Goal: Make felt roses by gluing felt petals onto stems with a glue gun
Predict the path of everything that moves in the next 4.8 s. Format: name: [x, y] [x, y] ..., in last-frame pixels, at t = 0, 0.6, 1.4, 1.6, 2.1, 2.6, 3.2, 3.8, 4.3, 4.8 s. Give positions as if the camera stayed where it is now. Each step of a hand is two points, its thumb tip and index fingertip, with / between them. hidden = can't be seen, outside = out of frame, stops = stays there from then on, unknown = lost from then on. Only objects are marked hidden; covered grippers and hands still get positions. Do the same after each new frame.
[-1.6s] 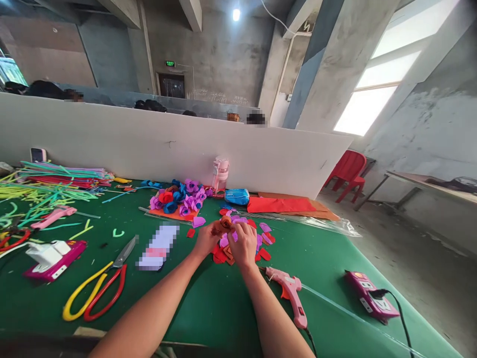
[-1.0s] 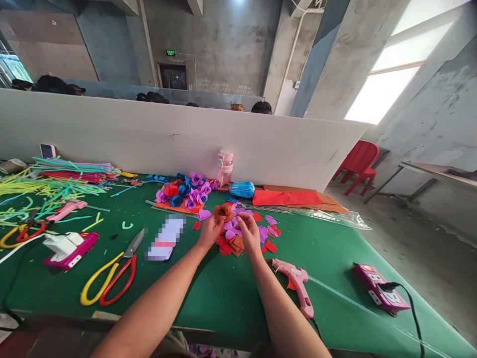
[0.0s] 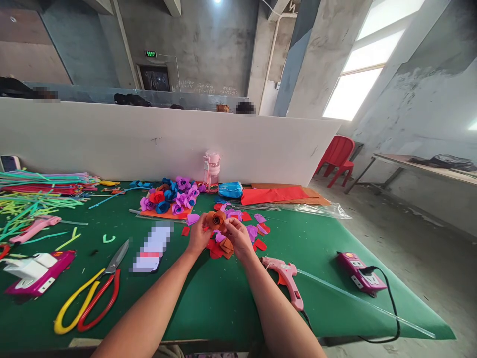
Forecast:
brown felt rose: [215, 221] [216, 221] [215, 222] [217, 222] [218, 223] [223, 229] [222, 230] [224, 233] [221, 227] [220, 224]
left hand: [216, 225]/[214, 221] [215, 225]/[213, 222] [216, 225]/[213, 220] [217, 224]/[215, 221] [217, 225]/[217, 223] [223, 232]/[225, 227] [223, 232]/[226, 230] [224, 232]/[226, 233] [221, 230]/[223, 221] [220, 228]/[222, 221]
right hand: [226, 221]/[227, 225] [226, 221]/[228, 224] [234, 217]/[231, 218] [235, 216]/[232, 219] [228, 220]/[229, 225] stops

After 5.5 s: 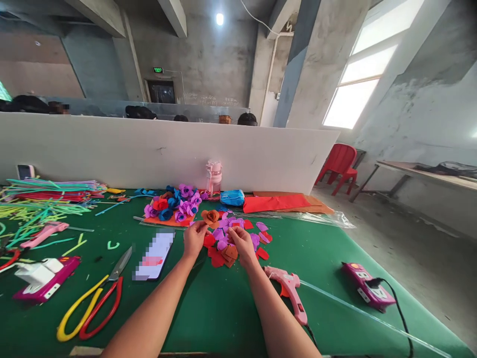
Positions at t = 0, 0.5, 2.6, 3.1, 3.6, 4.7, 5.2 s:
brown felt rose: [211, 217] [176, 210] hidden [150, 180] [162, 182] [172, 191] [172, 191]
left hand: [208, 225]/[208, 227] [182, 216]/[180, 218] unknown
right hand: [229, 228]/[229, 234] [227, 231]/[226, 237] [223, 232]/[224, 239] [214, 244]/[214, 251] [213, 244]/[213, 251] [221, 244]/[220, 225] [245, 226]/[238, 211]

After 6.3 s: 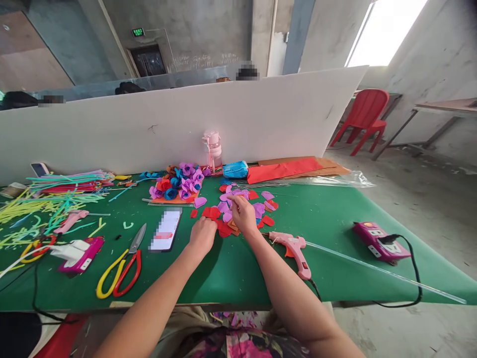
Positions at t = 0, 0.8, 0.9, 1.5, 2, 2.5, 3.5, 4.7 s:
red felt petal: hidden hidden hidden [214, 210] [223, 205] [222, 204] [229, 206] [233, 200]
thin wire stem: hidden hidden hidden hidden [217, 193] [218, 202] [216, 200] [205, 195]
left hand: [209, 229]/[213, 233] [206, 227]/[208, 229] [206, 227]/[209, 229] [208, 216]/[210, 218] [218, 205]/[215, 200] [222, 209]/[221, 203] [216, 206]/[215, 200] [205, 208]/[202, 210]
right hand: [235, 203]/[226, 198] [232, 206]/[223, 201] [232, 206]/[222, 201] [217, 219]/[206, 215] [226, 202]/[226, 202] [223, 202]/[223, 206] [229, 199]/[227, 204] [232, 197]/[231, 201]

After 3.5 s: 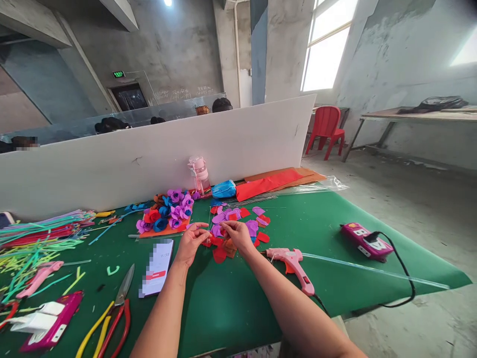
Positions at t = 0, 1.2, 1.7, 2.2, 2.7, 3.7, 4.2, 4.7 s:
red felt petal: [223, 230] [226, 224] [231, 220] [245, 213] [230, 219] [206, 236] [214, 235] [215, 233]
thin wire stem: [209, 227] [197, 222] [199, 224] [200, 222] [200, 219] [196, 242] [194, 242] [212, 226]
left hand: [210, 233]/[208, 226] [198, 236]/[196, 239] [204, 234]/[200, 240] [219, 237]/[214, 241] [202, 232]/[197, 237] [187, 213]/[194, 218] [202, 233]/[203, 232] [215, 228]/[212, 229]
right hand: [221, 223]/[220, 228] [224, 220]/[224, 225] [231, 216]/[230, 220] [246, 209]/[244, 212] [229, 218]/[228, 221] [209, 237]/[210, 242] [220, 225]/[218, 234] [215, 229]/[218, 230]

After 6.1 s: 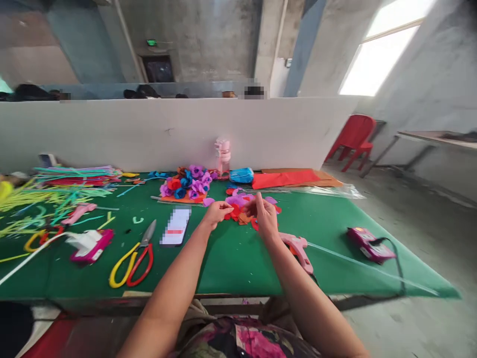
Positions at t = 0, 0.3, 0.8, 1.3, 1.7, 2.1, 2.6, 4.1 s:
pink hot glue gun: [297, 247] [297, 247] [293, 241] [297, 243] [286, 240] [275, 242] [270, 241] [265, 241]
red felt petal: [228, 214] [246, 232] [249, 244] stops
left hand: [236, 208]/[230, 210] [251, 229]/[244, 228] [253, 240]/[249, 239] [247, 240]/[247, 239] stops
right hand: [257, 193]/[248, 206] [314, 228]/[309, 237] [301, 253]/[304, 256] [302, 251]/[294, 251] [285, 247]/[279, 247] [274, 249]/[273, 252] [271, 249]/[270, 252] [266, 248]/[267, 248]

